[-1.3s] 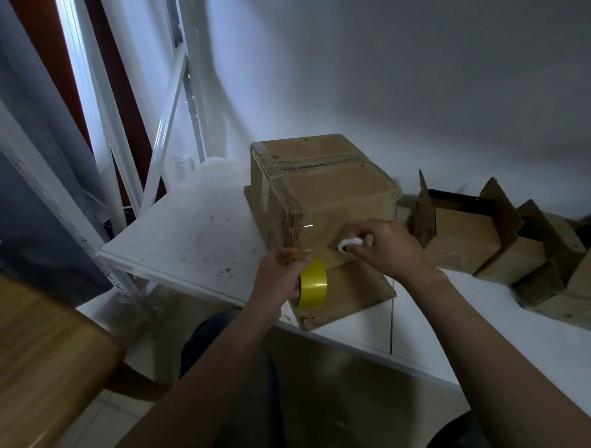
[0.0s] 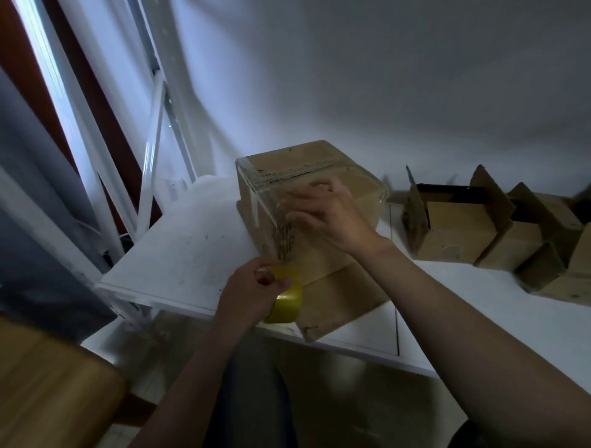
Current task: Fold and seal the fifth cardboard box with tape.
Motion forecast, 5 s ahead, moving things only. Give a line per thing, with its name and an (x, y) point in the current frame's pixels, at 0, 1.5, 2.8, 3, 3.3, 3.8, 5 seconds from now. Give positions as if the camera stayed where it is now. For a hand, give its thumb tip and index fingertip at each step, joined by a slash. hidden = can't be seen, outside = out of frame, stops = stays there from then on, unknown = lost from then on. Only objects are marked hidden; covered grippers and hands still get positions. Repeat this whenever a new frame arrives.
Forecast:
yellow roll of packing tape: (284, 294) (282, 284) (355, 293) (354, 291) (346, 294) (349, 300) (432, 290)
left hand: (296, 277)/(282, 259) (284, 273)/(279, 256) (354, 256)/(357, 259) (352, 252)/(352, 255) (342, 255)/(343, 256) (350, 258)/(349, 259) (400, 285)/(397, 264)
right hand: (292, 212)/(285, 204) (303, 234)/(301, 218) (366, 252)/(366, 254) (368, 256)/(365, 228) (386, 243)/(386, 246) (357, 269)/(352, 260) (443, 294)/(443, 280)

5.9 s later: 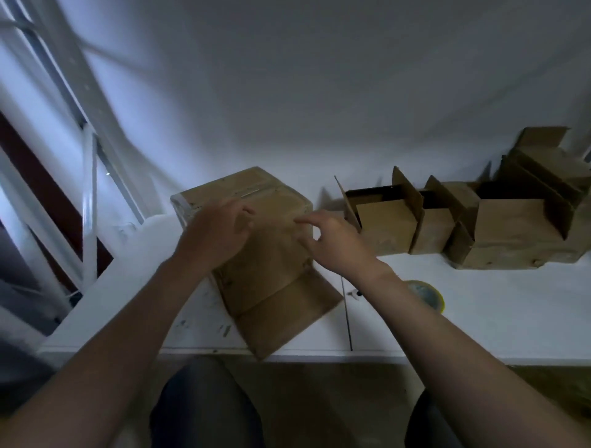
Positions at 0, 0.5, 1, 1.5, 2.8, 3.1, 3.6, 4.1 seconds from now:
large brown cardboard box: (254, 245) (244, 241) (223, 243) (227, 235) (235, 234) (223, 185) (241, 236) (243, 234)
left hand: (249, 220)/(249, 214) (202, 203)/(197, 202) (172, 220)/(167, 215) (198, 230)/(205, 212) (182, 213)/(183, 215) (168, 219)/(145, 184) (161, 214)/(174, 224) (182, 210)/(185, 211)
right hand: (295, 235)/(293, 220) (204, 241)/(224, 230) (223, 214)/(236, 217) (203, 230)/(205, 220) (261, 203)/(270, 198) (264, 205)/(294, 150) (295, 201)/(302, 208) (275, 204)/(285, 202)

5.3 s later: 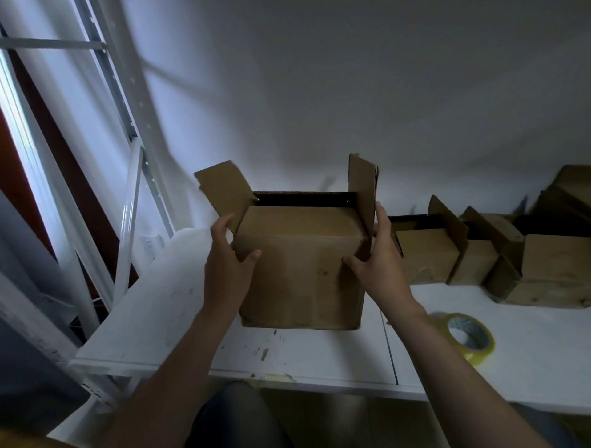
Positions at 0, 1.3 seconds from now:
large brown cardboard box: (299, 259) (343, 226)
left hand: (261, 249)/(229, 214) (327, 235)/(311, 210)
right hand: (344, 256)/(380, 203) (387, 230)/(407, 194)

